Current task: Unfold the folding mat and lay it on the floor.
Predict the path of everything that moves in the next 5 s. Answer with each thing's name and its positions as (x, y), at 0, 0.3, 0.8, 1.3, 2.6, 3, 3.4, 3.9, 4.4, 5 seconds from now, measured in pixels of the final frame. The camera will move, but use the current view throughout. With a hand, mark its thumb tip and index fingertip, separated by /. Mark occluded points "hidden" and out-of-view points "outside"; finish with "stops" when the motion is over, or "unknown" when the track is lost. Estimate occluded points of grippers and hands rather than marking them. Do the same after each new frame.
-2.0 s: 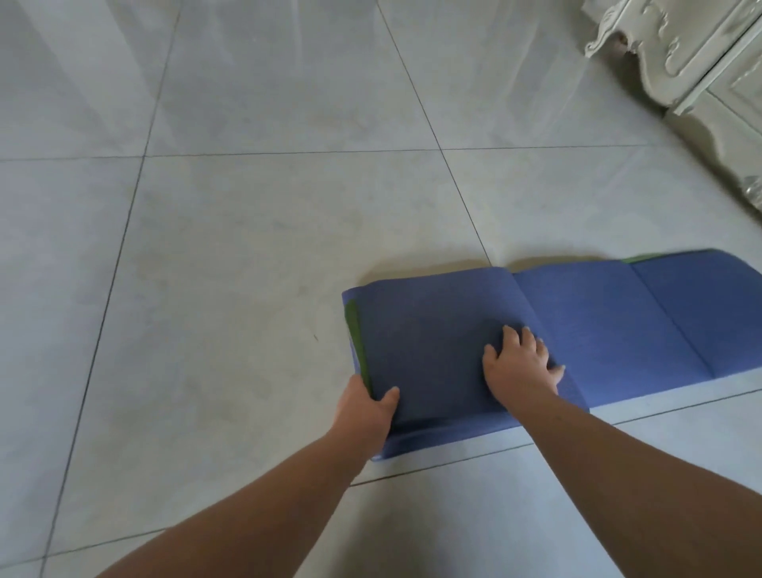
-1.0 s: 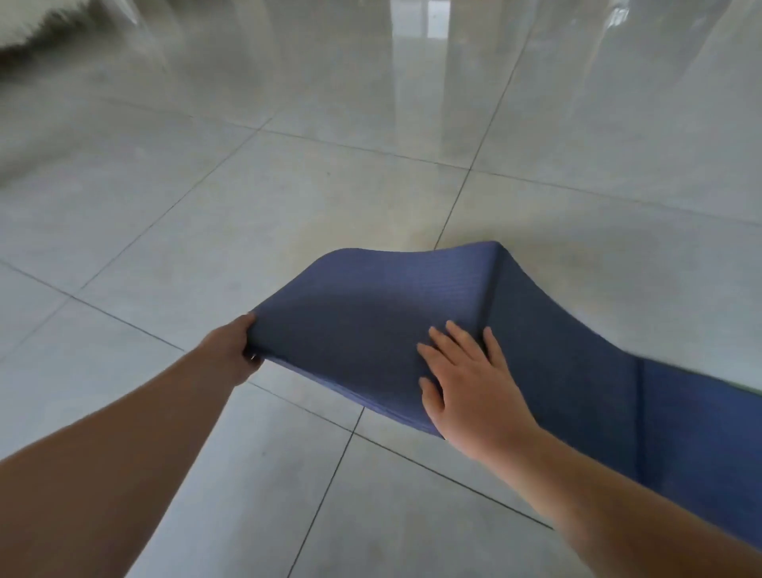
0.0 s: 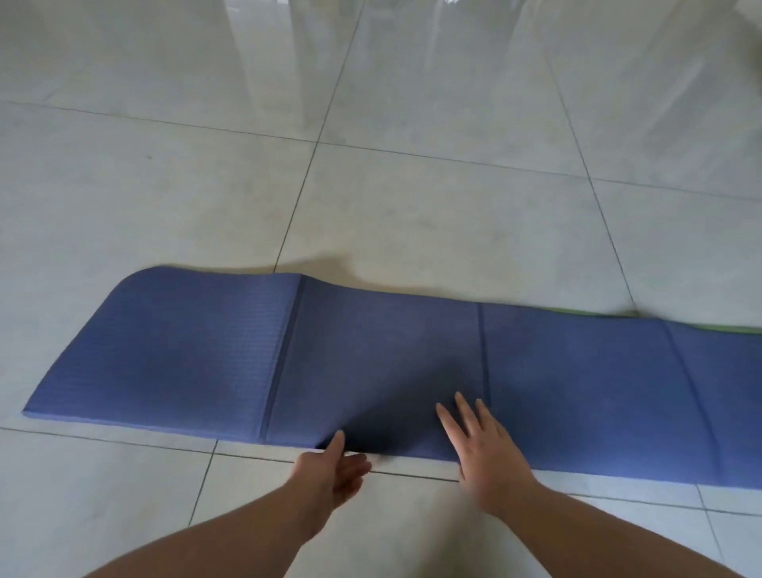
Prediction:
blue and green folding mat: (512, 384) (510, 378) (402, 365) (352, 355) (477, 384) (473, 384) (489, 378) (498, 383) (487, 381) (487, 395)
left hand: (341, 434)/(347, 447) (336, 427)/(343, 443) (251, 420)/(253, 442) (139, 386)/(129, 368) unknown
right hand: (463, 454)/(444, 400) (457, 441)/(430, 392) (388, 438)/(345, 394) (411, 472)/(363, 421) (589, 456)/(599, 394) (607, 455)/(627, 406) (659, 446)/(674, 415) (651, 473)/(682, 441) (645, 490)/(637, 420) (657, 517)/(654, 446)

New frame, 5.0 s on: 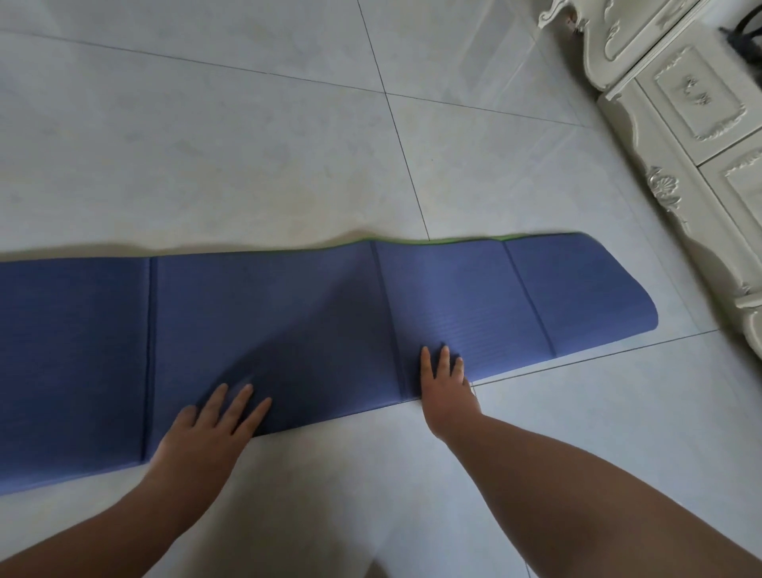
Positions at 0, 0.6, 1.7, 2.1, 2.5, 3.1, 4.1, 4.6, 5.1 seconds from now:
blue and green folding mat: (274, 340) (214, 350) (197, 354) (233, 342) (251, 336) (273, 334) (283, 337) (276, 323) (257, 371)
left hand: (233, 440)/(260, 388) outside/(32, 421) outside outside outside outside (119, 303)/(113, 243) (55, 271)/(30, 238) outside
right hand: (438, 406)/(434, 347) (206, 445)/(151, 398) (211, 427)/(188, 379) (220, 423)/(183, 378) (224, 428)/(179, 382) (226, 388)/(220, 357) (316, 272)/(329, 245) (346, 259)/(359, 239) (421, 309)/(405, 289)

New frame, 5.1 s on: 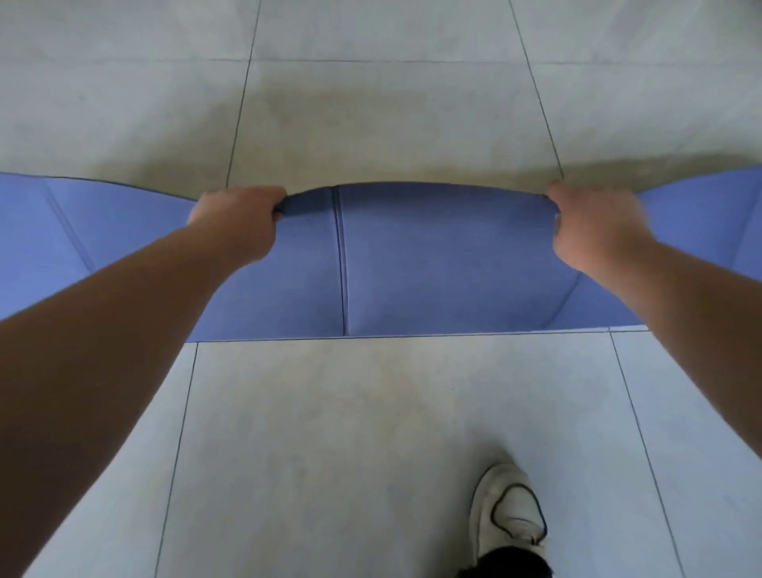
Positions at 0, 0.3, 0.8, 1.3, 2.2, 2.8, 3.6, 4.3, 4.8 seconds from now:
blue and green folding mat: (443, 260) (452, 266) (426, 327) (426, 324) (554, 330) stops
left hand: (272, 212)/(272, 217) (240, 279)/(271, 275) (244, 521)/(309, 465) (263, 524)/(322, 474) (349, 468)/(353, 413) (555, 434)/(571, 374) (682, 361)/(677, 300) (670, 380)/(648, 313) (671, 286)/(662, 257)
right hand: (573, 224)/(559, 208) (631, 327)/(599, 308) (582, 468)/(534, 422) (551, 516)/(511, 457) (471, 496)/(460, 444) outside/(754, 463) (703, 331)/(699, 298) (759, 254)/(761, 233) (668, 250)/(661, 226)

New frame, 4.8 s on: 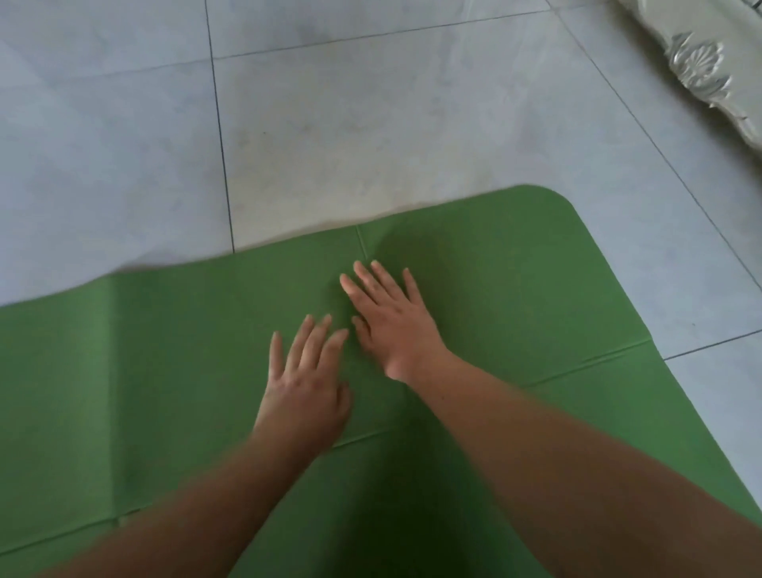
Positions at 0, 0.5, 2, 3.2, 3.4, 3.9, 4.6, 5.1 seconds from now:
left hand: (345, 382)/(340, 331) (336, 312)/(328, 270) outside/(516, 513) (84, 433)/(66, 390) outside (104, 348)/(98, 309) outside/(99, 538) outside
right hand: (356, 314)/(349, 276) (391, 270)/(387, 239) (611, 413)/(630, 372) (201, 422)/(216, 371) (210, 423)/(223, 373) (211, 426)/(221, 373) (202, 426)/(214, 372) outside/(22, 464)

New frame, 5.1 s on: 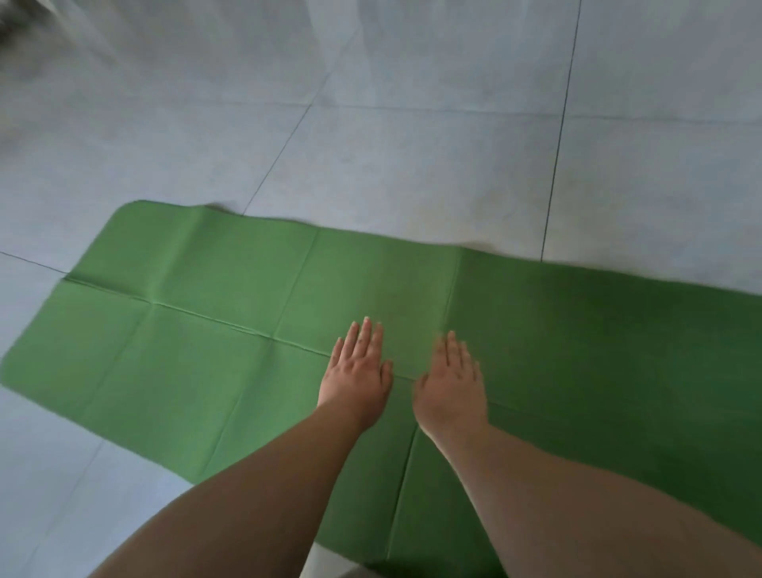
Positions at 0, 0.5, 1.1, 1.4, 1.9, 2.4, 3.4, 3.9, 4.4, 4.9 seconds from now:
left hand: (387, 356)/(375, 319) (317, 331)/(319, 293) (264, 355)/(281, 323) (255, 349)/(267, 316) (251, 358)/(263, 331) (205, 332)/(213, 307) (156, 315)/(169, 285) (203, 319)/(217, 295) (196, 254)/(205, 233) (165, 250)/(174, 231)
right hand: (427, 367)/(446, 330) (351, 348)/(365, 309) (281, 371)/(293, 331) (295, 354)/(304, 321) (290, 357)/(312, 336) (250, 331)/(268, 306) (194, 330)/(235, 307) (196, 329)/(238, 307) (194, 294)/(217, 267) (190, 291)/(210, 269)

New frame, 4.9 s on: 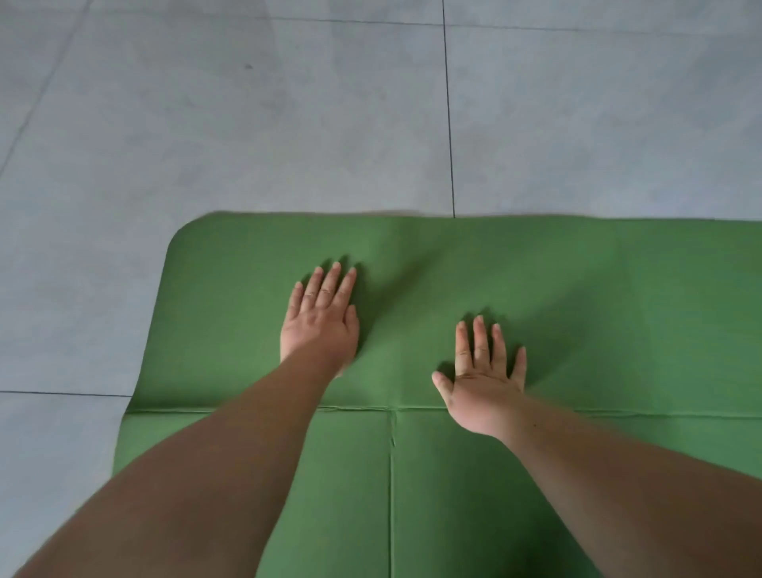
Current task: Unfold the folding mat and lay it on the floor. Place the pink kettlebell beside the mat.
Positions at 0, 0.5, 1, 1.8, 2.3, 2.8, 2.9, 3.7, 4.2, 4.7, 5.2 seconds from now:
left hand: (347, 303)/(343, 264) (355, 343)/(345, 297) (278, 419)/(273, 374) outside/(397, 518) (284, 549)/(274, 485) outside unknown
right hand: (436, 367)/(469, 322) (438, 365)/(470, 322) (441, 374)/(466, 324) (414, 548)/(423, 484) (416, 551)/(421, 483) outside unknown

